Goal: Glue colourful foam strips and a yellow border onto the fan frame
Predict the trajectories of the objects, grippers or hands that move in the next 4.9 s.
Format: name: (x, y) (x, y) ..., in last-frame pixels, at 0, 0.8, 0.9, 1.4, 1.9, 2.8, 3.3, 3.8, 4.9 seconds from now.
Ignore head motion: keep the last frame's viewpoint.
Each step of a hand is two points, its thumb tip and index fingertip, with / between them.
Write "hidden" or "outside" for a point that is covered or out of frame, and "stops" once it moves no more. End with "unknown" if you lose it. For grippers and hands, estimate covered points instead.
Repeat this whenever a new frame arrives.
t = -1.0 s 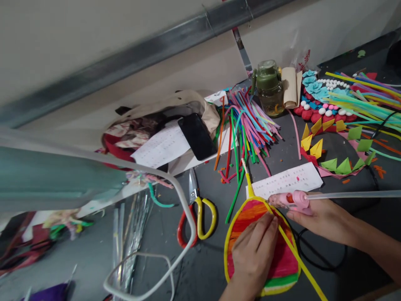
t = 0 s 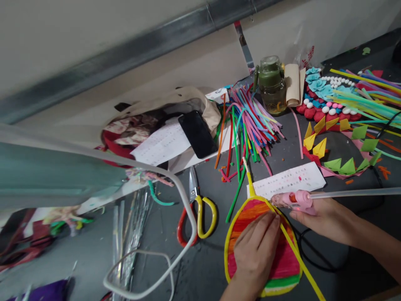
yellow pipe cleaner border strip: (298, 256) (296, 255) (297, 255) (296, 255) (293, 255) (287, 253) (286, 252) (286, 252) (282, 254)
right hand: (292, 213)/(273, 199) (294, 213)/(273, 200) (294, 213)/(273, 200) (294, 212)/(274, 200) (294, 211)/(274, 197) (297, 212)/(282, 212) (299, 212)/(285, 214) (299, 214)/(281, 210) (300, 212)/(287, 214)

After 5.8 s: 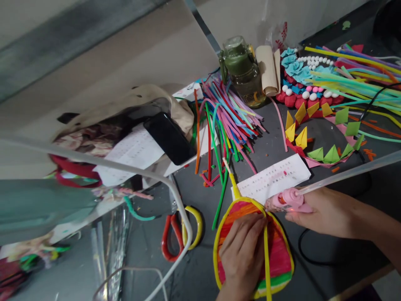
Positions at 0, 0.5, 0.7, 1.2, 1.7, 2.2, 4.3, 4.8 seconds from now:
yellow pipe cleaner border strip: (267, 258) (265, 257) (262, 258) (263, 259) (261, 259) (260, 259) (240, 284) (257, 281)
left hand: (260, 227)/(269, 222) (261, 228)/(268, 223) (262, 228)/(268, 224) (261, 229)/(268, 223) (264, 228)/(270, 223) (264, 229)/(270, 222) (267, 230)/(275, 225) (269, 231)/(274, 228)
right hand: (289, 215)/(270, 215) (289, 215)/(274, 219) (289, 215)/(273, 218) (290, 216)/(271, 217) (290, 217)/(279, 220) (292, 218)/(279, 222) unknown

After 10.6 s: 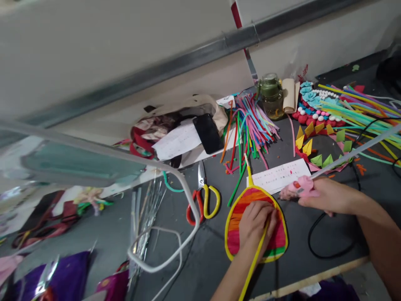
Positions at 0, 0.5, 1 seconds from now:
pink hot glue gun: (304, 186) (309, 180) (304, 179)
yellow pipe cleaner border strip: (256, 258) (256, 271) (259, 268)
right hand: (302, 201)/(307, 204) (305, 187)/(305, 180) (278, 236)/(268, 223)

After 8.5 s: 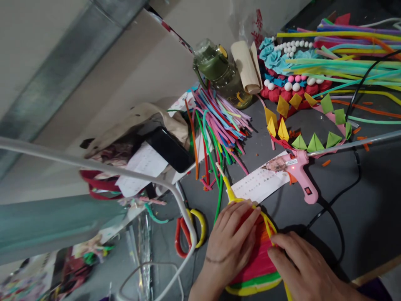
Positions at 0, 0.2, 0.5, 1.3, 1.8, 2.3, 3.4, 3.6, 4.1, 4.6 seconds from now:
yellow pipe cleaner border strip: (276, 251) (277, 253) (289, 287) outside outside (282, 287) (271, 267) (270, 272) stops
left hand: (249, 227)/(262, 210) (250, 228)/(264, 212) (195, 247)/(182, 215) outside outside (231, 233)/(236, 227) (231, 214)/(231, 203) (231, 218)/(237, 206) (238, 218)/(248, 209) (238, 217)/(248, 209)
right hand: (288, 258)/(271, 252) (288, 259)/(270, 252) (290, 264)/(269, 256) outside outside (260, 202)/(258, 204) (246, 199)/(247, 201) (246, 203)/(245, 203) (250, 206)/(246, 205) (249, 208)/(251, 208)

